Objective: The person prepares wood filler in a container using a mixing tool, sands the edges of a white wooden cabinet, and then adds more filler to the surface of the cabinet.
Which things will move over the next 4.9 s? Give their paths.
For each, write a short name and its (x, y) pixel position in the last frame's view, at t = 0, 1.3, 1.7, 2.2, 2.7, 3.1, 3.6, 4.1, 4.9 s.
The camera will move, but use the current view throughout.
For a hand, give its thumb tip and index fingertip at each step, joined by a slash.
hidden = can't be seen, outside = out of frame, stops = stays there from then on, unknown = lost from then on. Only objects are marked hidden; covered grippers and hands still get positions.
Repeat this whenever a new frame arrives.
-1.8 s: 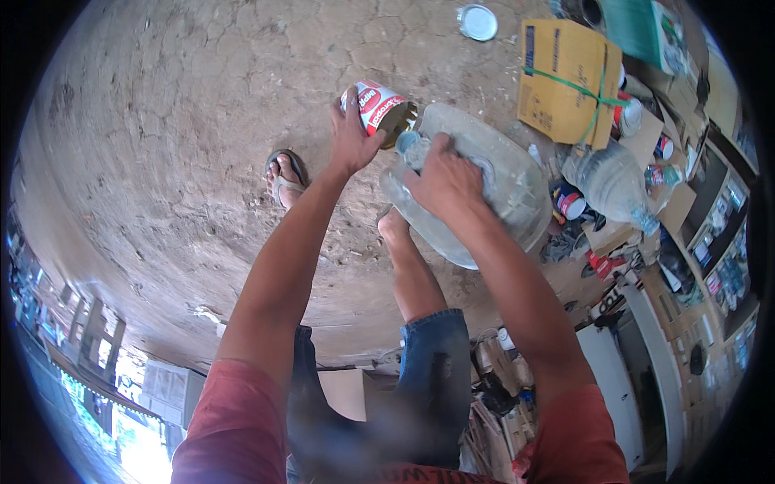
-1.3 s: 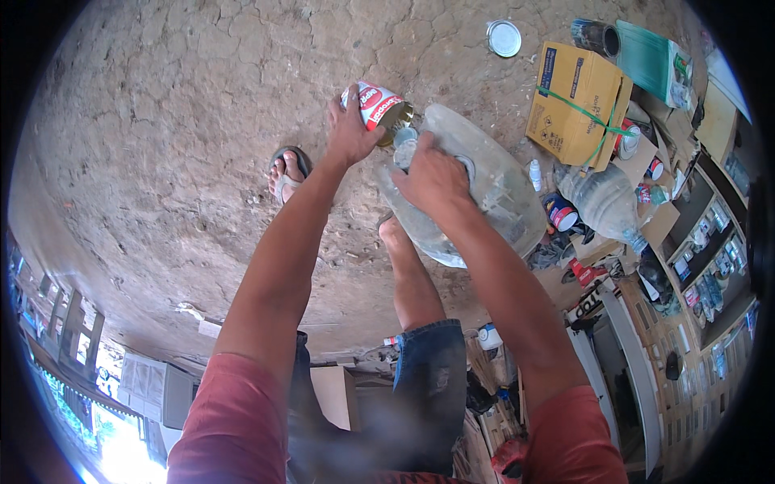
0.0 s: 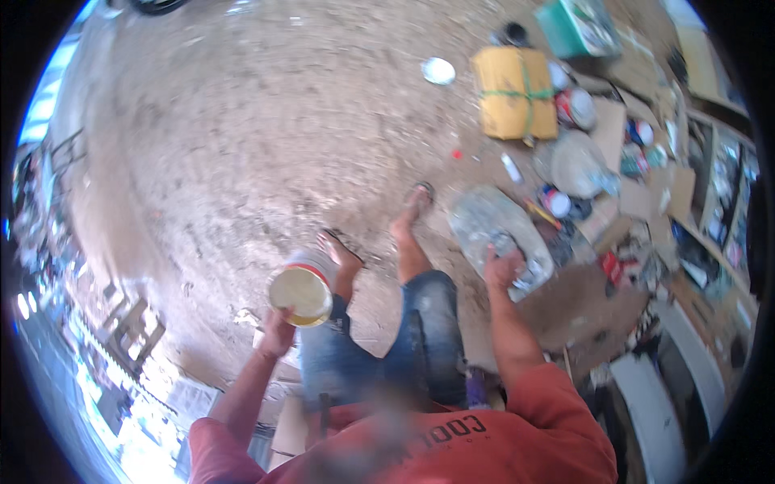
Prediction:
red and white can with gold rim: (303, 288) hidden (218, 424) (213, 438) (206, 438) (198, 438) (165, 418) (159, 416) (169, 424)
left hand: (287, 306)/(296, 287) (248, 429)/(246, 419) (223, 421)/(220, 412) (216, 437)/(217, 431) (210, 438)/(211, 434) (201, 436)/(201, 431) (174, 422)/(174, 418) (172, 417)/(173, 416) (171, 415)/(176, 418)
right hand: (491, 247)/(521, 250) (213, 385)/(213, 374) (191, 406)/(192, 396) (150, 459)/(154, 463) (198, 438)/(201, 429) (194, 436)/(193, 428) (162, 414)/(162, 410) (156, 412)/(157, 410) (168, 423)/(169, 420)

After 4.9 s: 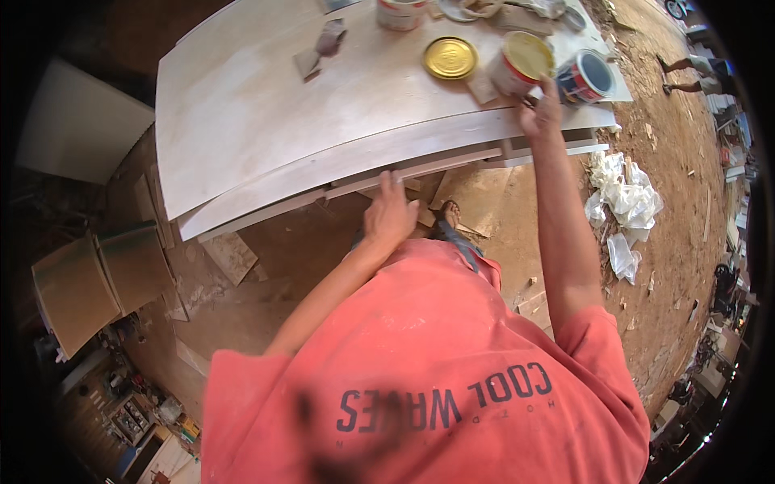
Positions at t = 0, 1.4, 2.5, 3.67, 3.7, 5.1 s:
white wooden drawer: (414, 171) (416, 191) stops
white wooden drawer: (260, 217) (258, 221) hidden (271, 236) (271, 238) (264, 234)
left hand: (413, 204)/(390, 174) (307, 240)/(291, 213) (306, 217)/(289, 200) (326, 246)/(307, 230) (333, 249)/(316, 234) (330, 23)/(307, 7)
right hand: (534, 70)/(529, 69) (528, 146)/(521, 142) (516, 174)/(509, 167) (534, 172)/(539, 151) (534, 171)/(539, 152) (432, 108)/(432, 107)

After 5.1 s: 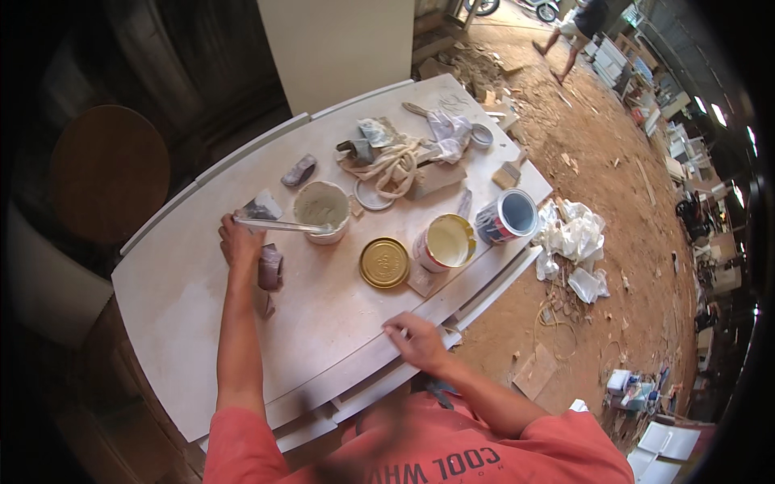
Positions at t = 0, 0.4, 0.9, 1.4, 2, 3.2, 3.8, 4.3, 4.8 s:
red and white can of wood filler: (322, 212) (322, 212) (322, 212) (322, 212) (329, 221) (310, 308) (312, 301) stops
long metal mixing rod: (281, 225) (281, 225) (281, 225) (281, 225) (281, 225) (336, 275) (343, 280) (333, 285) (344, 282)
small dark metal scraper blade: (260, 209) (250, 260) (405, 270) (325, 294) (326, 270) (319, 363) (322, 352) stops
wide filler-stained scraper blade: (377, 132) (377, 132) (377, 132) (373, 122) (379, 279) (351, 331) stops
dark folded sandpaper piece: (355, 151) (355, 151) (355, 151) (350, 137) (282, 198) stops
left hand: (262, 226)/(235, 210) (243, 277)/(237, 277) (372, 310)/(362, 299) (292, 266)/(301, 267) (308, 227)/(297, 228) (291, 308)/(292, 293) stops
right hand: (389, 322)/(388, 318) (415, 293)/(411, 292) (392, 189)/(388, 189) (373, 117)/(380, 108) (387, 267)/(378, 250) (317, 261)/(322, 284) (329, 253)/(343, 280) (324, 262)/(332, 286) (355, 227)/(363, 266)

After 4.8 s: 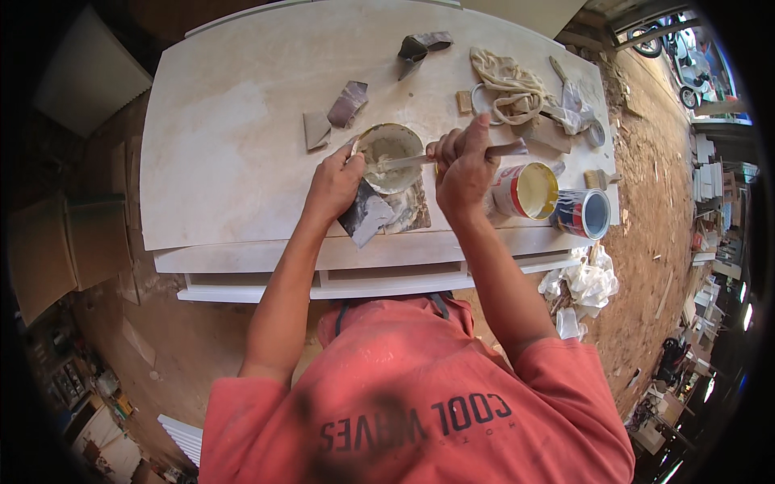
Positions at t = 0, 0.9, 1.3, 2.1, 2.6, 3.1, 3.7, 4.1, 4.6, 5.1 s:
long metal mixing rod: (448, 156) (466, 159) (482, 177) (431, 286) (442, 270) (493, 201) (478, 206) (449, 156) (435, 131) (430, 130)
small dark metal scraper blade: (366, 214) (367, 212) (342, 193) (363, 187) (360, 186) (349, 182) (349, 181) (351, 171) (368, 155) (368, 149)
left hand: (358, 154)/(361, 144) (362, 149)/(359, 144) (312, 173)/(316, 172) (339, 171)/(345, 170) (339, 178)/(342, 173) (322, 174)/(325, 170) (327, 181)/(330, 176) (326, 162)/(328, 157) (344, 141)/(345, 142) (348, 144)/(343, 143)
right hand: (487, 116)/(465, 157) (532, 135)/(501, 161) (565, 162)/(544, 190) (426, 347)/(453, 324) (452, 310)/(453, 296) (571, 211)/(540, 232) (548, 209)/(516, 229) (445, 129)/(436, 157) (415, 94)/(419, 133) (423, 98)/(426, 133)

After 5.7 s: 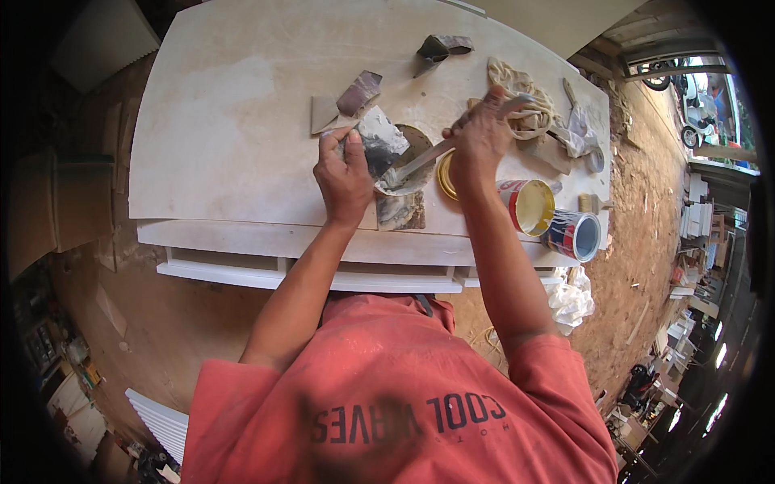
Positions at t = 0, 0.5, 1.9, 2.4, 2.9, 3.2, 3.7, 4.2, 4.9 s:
long metal mixing rod: (454, 142) (521, 163) (448, 243) (472, 140) stops
small dark metal scraper blade: (377, 142) (359, 155) (375, 183) (316, 199) (332, 251) (321, 242) (338, 246) (364, 199) (401, 251)
wide filler-stained scraper blade: (401, 211) (401, 211) (401, 211) (401, 211) (401, 211) (401, 211) (401, 203) (409, 199) (406, 233)
left hand: (356, 133)/(350, 131) (337, 145)/(333, 141) (360, 170)/(366, 161) (303, 192)/(305, 179) (320, 240)/(327, 230) (310, 233)/(316, 219) (323, 239)/(332, 227) (345, 187)/(365, 174) (381, 239)/(401, 238)
right hand: (499, 86)/(476, 114) (612, 154)/(564, 164) (446, 275)/(450, 269) (435, 229)/(450, 203) (459, 230)/(483, 213) (507, 218)/(517, 204) (411, 210)/(431, 191) (420, 199)/(424, 202) (405, 280)/(410, 264)

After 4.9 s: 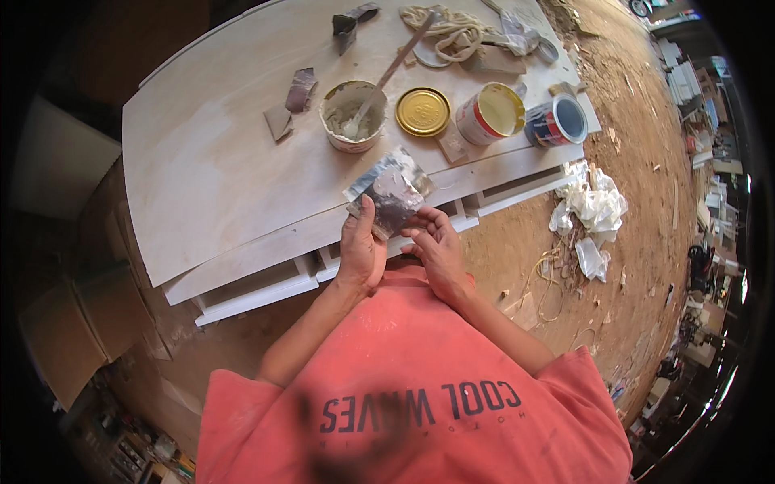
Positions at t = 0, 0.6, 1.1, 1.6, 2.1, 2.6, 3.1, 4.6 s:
small dark metal scraper blade: (392, 201) (481, 243) (542, 253) (542, 260) (551, 245) (567, 254) (557, 244) (551, 198)
wide filler-stained scraper blade: (385, 179) (415, 208) (498, 258) (526, 264) (543, 255) (536, 237) (547, 235) (491, 224)
left hand: (366, 195)/(385, 188) (405, 227)/(398, 206) (496, 242)/(484, 224) (517, 245)/(523, 240) (545, 245)/(543, 231) (535, 227)/(534, 219) (551, 230)/(545, 231) (494, 213)/(486, 199)
right hand: (410, 227)/(411, 212) (492, 256)/(489, 247) (552, 252)/(550, 247) (538, 280)/(551, 266) (540, 266)/(557, 249) (562, 257)/(565, 244) (558, 250)/(560, 240) (543, 205)/(551, 187)

